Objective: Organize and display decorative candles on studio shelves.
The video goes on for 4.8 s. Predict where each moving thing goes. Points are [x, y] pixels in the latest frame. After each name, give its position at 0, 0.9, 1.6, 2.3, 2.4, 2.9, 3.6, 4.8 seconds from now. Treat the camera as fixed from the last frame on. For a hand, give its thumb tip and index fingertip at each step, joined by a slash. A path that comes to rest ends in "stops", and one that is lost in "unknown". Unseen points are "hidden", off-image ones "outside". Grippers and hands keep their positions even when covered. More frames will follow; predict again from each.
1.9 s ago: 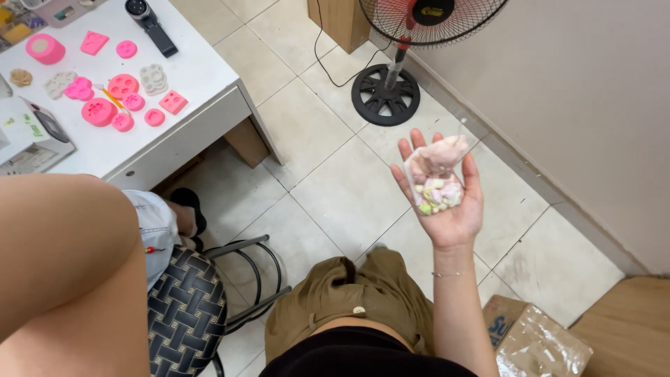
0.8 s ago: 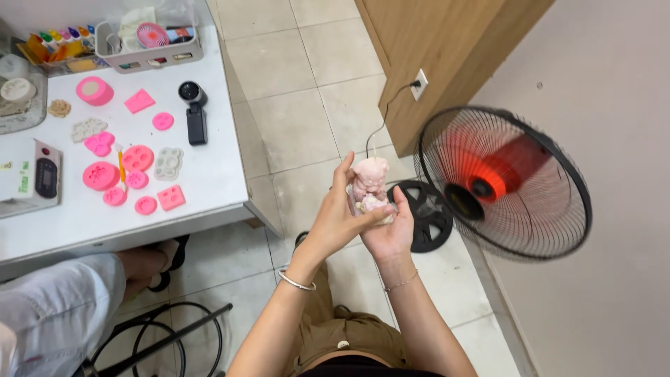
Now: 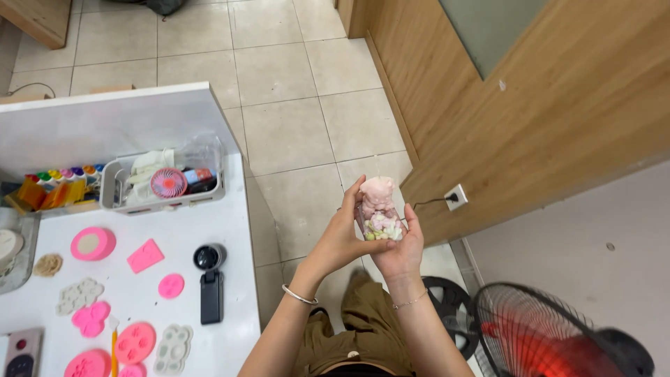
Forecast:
pink teddy bear candle with floral base: [378, 209] [370, 3] outside outside outside outside outside outside
left hand: [394, 247]/[362, 175] [382, 7]/outside outside outside outside outside outside outside
right hand: [407, 205]/[376, 191] [388, 7]/[369, 9] outside outside outside outside outside outside

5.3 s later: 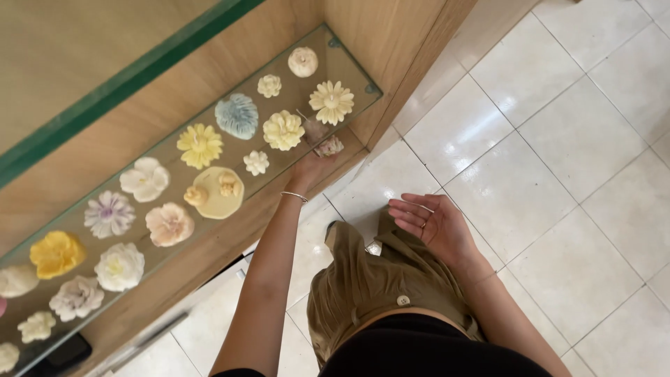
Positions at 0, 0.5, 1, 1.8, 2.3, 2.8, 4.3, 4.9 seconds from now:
left hand: [338, 153]/[326, 138] [344, 147]/[310, 120] [345, 143]/[330, 126] [592, 125]/[594, 102] outside outside outside outside
right hand: [432, 194]/[402, 196] [437, 200]/[408, 198] [452, 204]/[429, 201] outside outside outside outside outside

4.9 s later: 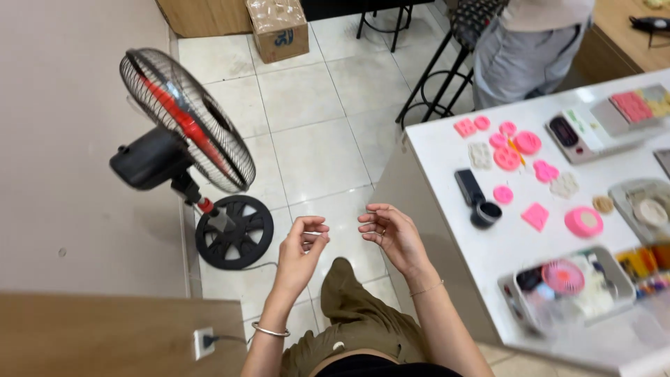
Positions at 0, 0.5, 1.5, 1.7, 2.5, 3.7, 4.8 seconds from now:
left hand: [327, 236]/[324, 223] [349, 110]/[348, 103] outside outside outside outside outside
right hand: [384, 211]/[371, 208] [390, 91]/[380, 92] outside outside outside outside outside

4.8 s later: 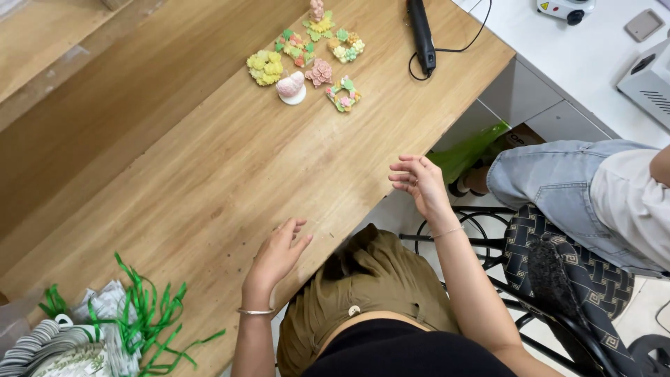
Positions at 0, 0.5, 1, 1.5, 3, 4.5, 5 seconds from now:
green square floral frame candle: [343, 94] [343, 94] [340, 96] [338, 97] [330, 147] [321, 121] [340, 108]
left hand: [310, 234]/[302, 221] [302, 229]/[288, 220] [316, 217]/[298, 214] [321, 203]/[301, 202] [313, 155]/[295, 133] [360, 147]/[287, 107] [372, 142]/[296, 92]
right hand: [408, 159]/[402, 156] [355, 129]/[378, 107] [330, 120]/[354, 81] [332, 116]/[347, 80] [324, 128]/[310, 120] [357, 85]/[306, 97] [367, 74]/[320, 68]

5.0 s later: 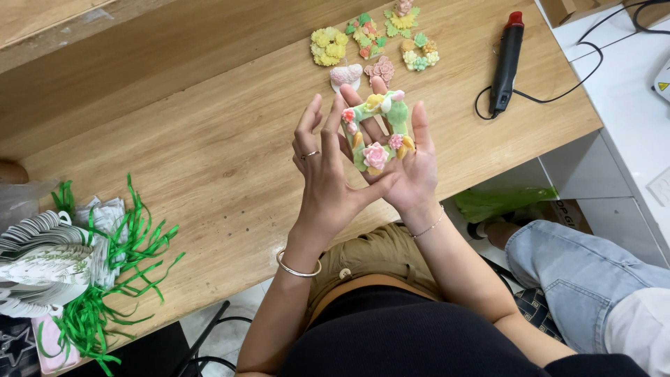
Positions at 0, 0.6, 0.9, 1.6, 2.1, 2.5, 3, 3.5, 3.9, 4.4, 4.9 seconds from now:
green square floral frame candle: [377, 131] [361, 129] [353, 128] [370, 138] [365, 130] [372, 120] [364, 112] [365, 96] [355, 104] [326, 146] [210, 292]
left hand: [397, 178]/[335, 101] [375, 162]/[304, 96] [359, 159]/[306, 99] [377, 170]/[334, 116] [378, 164]/[341, 107] [397, 153]/[340, 93] [397, 130]/[332, 81] [403, 112]/[319, 64] [383, 132]/[311, 92] [356, 171]/[273, 144] [273, 319]/[122, 357]
right hand: [422, 104]/[374, 80] [413, 110]/[358, 95] [403, 123]/[354, 109] [418, 121]/[367, 102] [413, 124]/[355, 121] [423, 126]/[359, 131] [421, 121]/[354, 141] [410, 103]/[348, 123] [404, 85]/[348, 91] [360, 118]/[317, 124] [241, 227]/[202, 248]

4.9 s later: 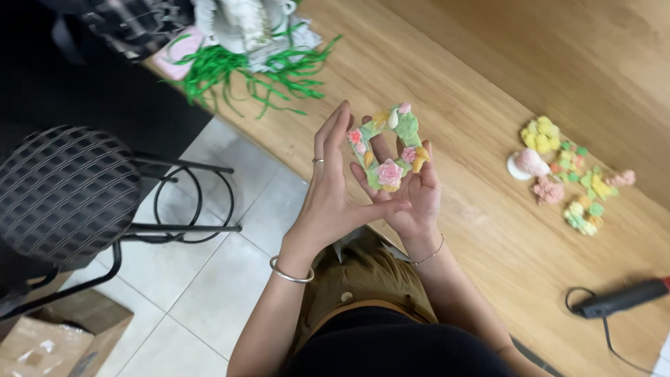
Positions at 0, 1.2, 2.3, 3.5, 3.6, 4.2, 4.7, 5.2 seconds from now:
green square floral frame candle: [386, 148] outside outside outside outside outside outside outside
left hand: [406, 209]/[342, 108] outside outside outside outside outside outside outside
right hand: [431, 144]/[402, 122] outside outside outside outside outside outside outside

